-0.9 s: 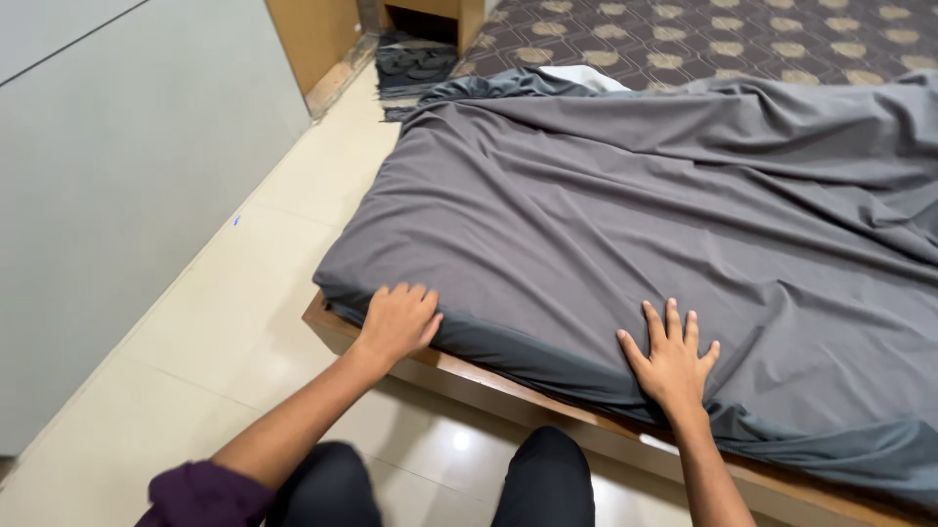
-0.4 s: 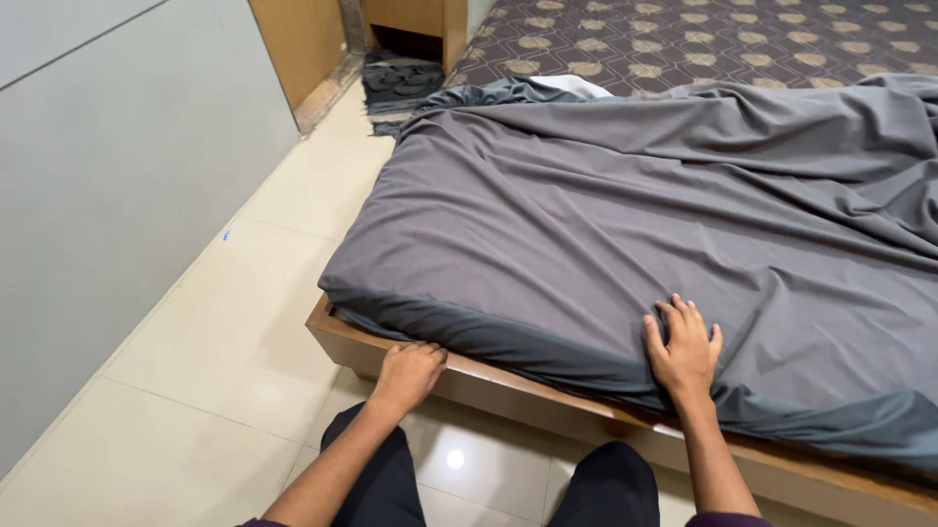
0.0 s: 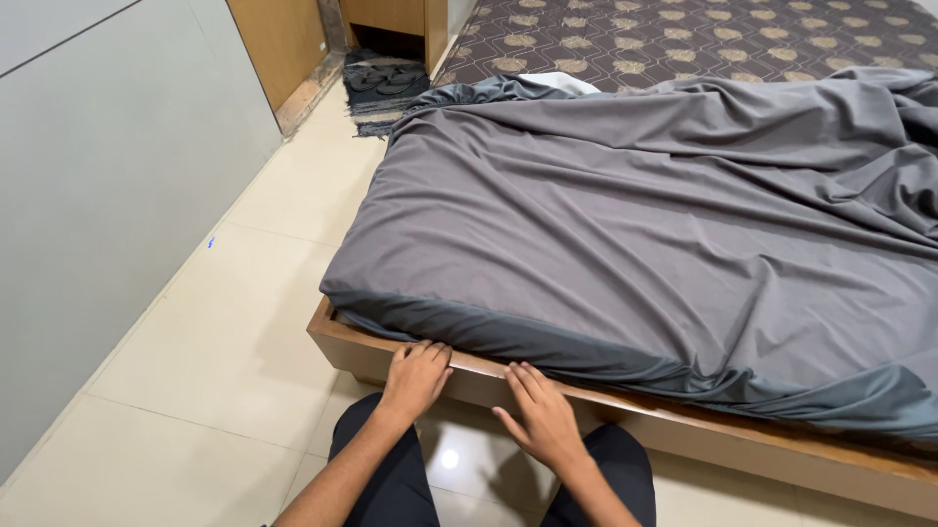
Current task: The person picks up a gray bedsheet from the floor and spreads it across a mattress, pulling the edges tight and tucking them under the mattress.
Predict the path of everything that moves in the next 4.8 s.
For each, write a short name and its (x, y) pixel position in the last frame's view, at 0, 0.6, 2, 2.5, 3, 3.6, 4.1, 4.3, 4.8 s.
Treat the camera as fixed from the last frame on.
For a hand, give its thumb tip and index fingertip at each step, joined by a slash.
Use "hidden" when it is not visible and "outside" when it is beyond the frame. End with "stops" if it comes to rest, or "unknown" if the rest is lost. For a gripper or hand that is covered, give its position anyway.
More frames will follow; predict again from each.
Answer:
gray bedsheet: (667, 239) (664, 245) (653, 239) (646, 240) (635, 237) (647, 238) (644, 237) (638, 238) (643, 232)
left hand: (450, 370)/(448, 347) (438, 356)/(435, 337) (422, 367)/(410, 342) (394, 367)/(377, 333) (390, 336)/(378, 330) (405, 286)/(406, 270) (375, 254)/(377, 236) (377, 248)/(382, 232) (372, 205)/(365, 210)
right hand: (501, 407)/(514, 369) (483, 404)/(527, 372) (412, 378)/(445, 347) (379, 390)/(407, 338) (413, 374)/(421, 344) (492, 303)/(502, 302) (498, 298)/(514, 285) (493, 301)/(513, 273) (494, 295)/(517, 267)

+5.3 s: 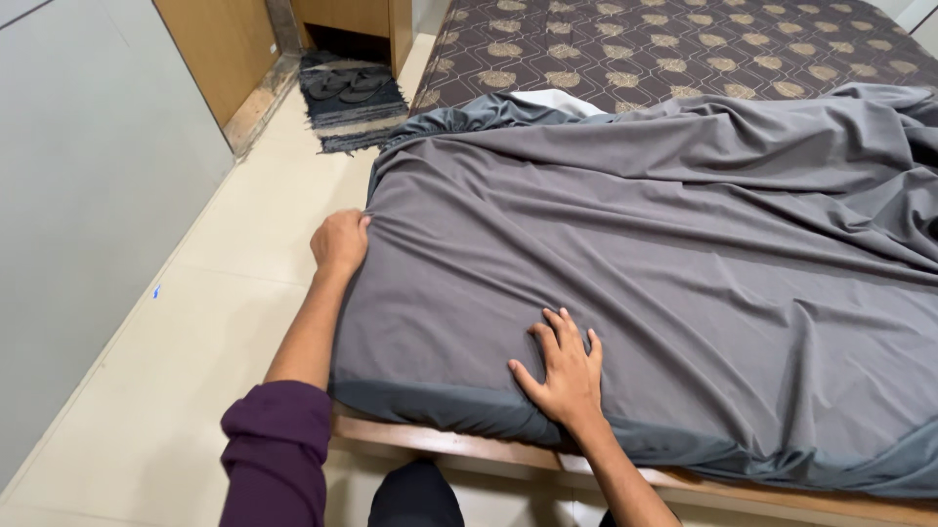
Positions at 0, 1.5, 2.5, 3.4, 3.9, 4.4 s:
gray bedsheet: (667, 275) (682, 279) (753, 274) (762, 285) (742, 293) (725, 290)
left hand: (369, 222)/(363, 227) (466, 351)/(448, 292) (590, 363)/(563, 305) (583, 356)/(560, 303) (579, 353)/(557, 308) (598, 471)/(592, 448)
right hand: (515, 363)/(534, 327) (688, 329)/(688, 309) (802, 368)/(778, 337) (824, 402)/(832, 365) (681, 486)/(674, 462) (659, 515)/(679, 459)

